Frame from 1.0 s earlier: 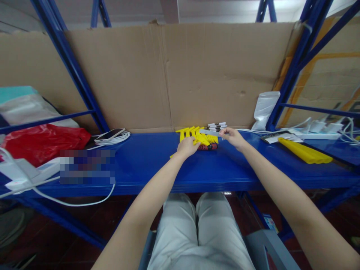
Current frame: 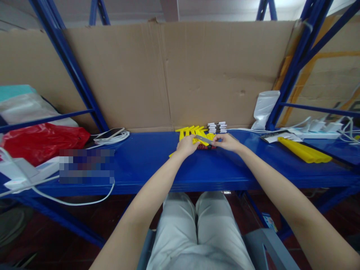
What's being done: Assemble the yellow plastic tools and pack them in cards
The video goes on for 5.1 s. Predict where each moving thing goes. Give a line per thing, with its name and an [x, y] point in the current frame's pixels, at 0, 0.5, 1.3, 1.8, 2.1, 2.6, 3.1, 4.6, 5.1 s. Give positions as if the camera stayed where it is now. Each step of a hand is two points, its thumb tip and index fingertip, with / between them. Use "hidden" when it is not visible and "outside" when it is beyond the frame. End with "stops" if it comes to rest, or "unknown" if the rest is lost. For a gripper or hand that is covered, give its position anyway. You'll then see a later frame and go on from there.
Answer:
gray metal scraper blade: [204, 140] [206, 135] [206, 134] [208, 139] [215, 144] [208, 139] [208, 139] [209, 141] hidden
yellow plastic clamp plate: hidden hidden hidden hidden hidden hidden [219, 140] [217, 135] [210, 141]
left hand: [198, 141]/[196, 136] [199, 141]/[198, 141] [201, 140]/[199, 137] [202, 143]/[208, 138] [207, 146]/[213, 141] [201, 143]/[205, 138] [201, 143]/[204, 138] [202, 145]/[203, 135] [205, 146]/[205, 135]
right hand: [209, 143]/[213, 144] [210, 138]/[213, 141] [207, 138]/[211, 141] [208, 139]/[210, 142] [209, 136]/[212, 140] [219, 138]/[217, 139] [217, 141]/[217, 141] [214, 134]/[216, 134] [207, 137]/[211, 140]

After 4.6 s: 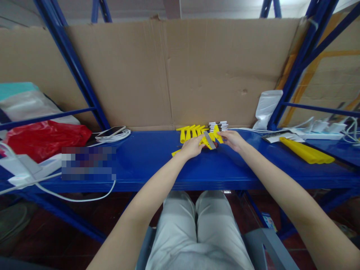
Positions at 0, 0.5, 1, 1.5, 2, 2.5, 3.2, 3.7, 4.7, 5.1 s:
yellow plastic clamp plate: [218, 134] [211, 140] [211, 142] [211, 140] [211, 141] [210, 142] [211, 142] [212, 144] [213, 146] [211, 143]
left hand: [203, 144]/[204, 135] [206, 145]/[206, 134] [205, 144]/[207, 140] [204, 143]/[208, 137] [204, 143]/[207, 138] [204, 143]/[208, 139] [205, 145]/[209, 140] [206, 145]/[210, 141] [207, 146]/[211, 142] [205, 143]/[208, 139]
right hand: [215, 133]/[217, 133] [208, 136]/[212, 139] [209, 136]/[214, 138] [232, 135]/[226, 133] [227, 140]/[221, 138] [222, 138]/[219, 138] [222, 139]/[221, 141] [219, 139]/[218, 141] [209, 136]/[209, 136] [206, 137]/[209, 140]

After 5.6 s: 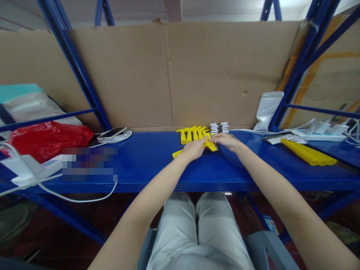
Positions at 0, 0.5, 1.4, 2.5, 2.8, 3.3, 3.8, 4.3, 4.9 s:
yellow plastic scraper handle: [196, 149] [195, 148] [195, 148] [195, 148] [193, 132] [192, 154] stops
yellow plastic clamp plate: [211, 145] [210, 141] [210, 141] [210, 139] [198, 124] hidden hidden hidden hidden
left hand: [204, 147]/[207, 137] [202, 145]/[206, 136] [203, 145]/[206, 136] [202, 145]/[206, 134] [196, 132]/[198, 120] [201, 140]/[201, 138] stops
right hand: [205, 140]/[211, 142] [233, 140]/[227, 136] [231, 140]/[229, 141] [227, 141]/[225, 142] [225, 138]/[223, 140] [208, 133]/[212, 135] [204, 137]/[207, 139] [205, 138]/[208, 136] [205, 135]/[205, 132]

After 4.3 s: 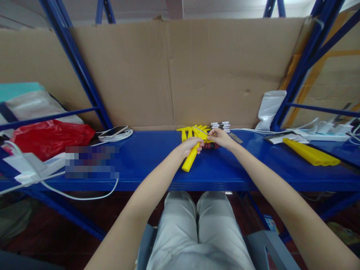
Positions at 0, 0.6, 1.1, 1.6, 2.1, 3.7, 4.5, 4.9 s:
red and black screwdriver: [208, 146] [208, 146] [208, 146] [219, 131] [226, 127] [225, 127] stops
left hand: [203, 141]/[204, 138] [204, 140]/[204, 136] [197, 137]/[196, 134] [198, 139]/[197, 135] [200, 142]/[199, 138] [202, 141]/[200, 139] [197, 141]/[197, 139] [198, 142]/[197, 138]
right hand: [206, 137]/[209, 135] [206, 134]/[206, 131] [212, 149]/[215, 148] [225, 115]/[230, 123] [241, 107]/[244, 117] [238, 112]/[239, 117] [236, 110]/[237, 119] [234, 112]/[242, 121]

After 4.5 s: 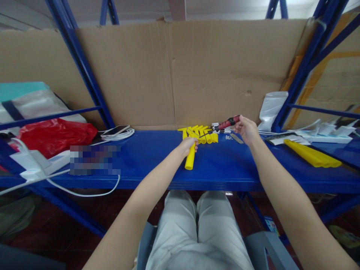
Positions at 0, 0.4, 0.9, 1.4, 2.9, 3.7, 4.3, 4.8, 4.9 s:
right hand: [237, 111]/[238, 119] [235, 112]/[243, 122] [233, 115]/[238, 119] [233, 118]/[235, 118] [236, 111]/[236, 116] [236, 119]/[234, 114] [236, 114]/[235, 116] stops

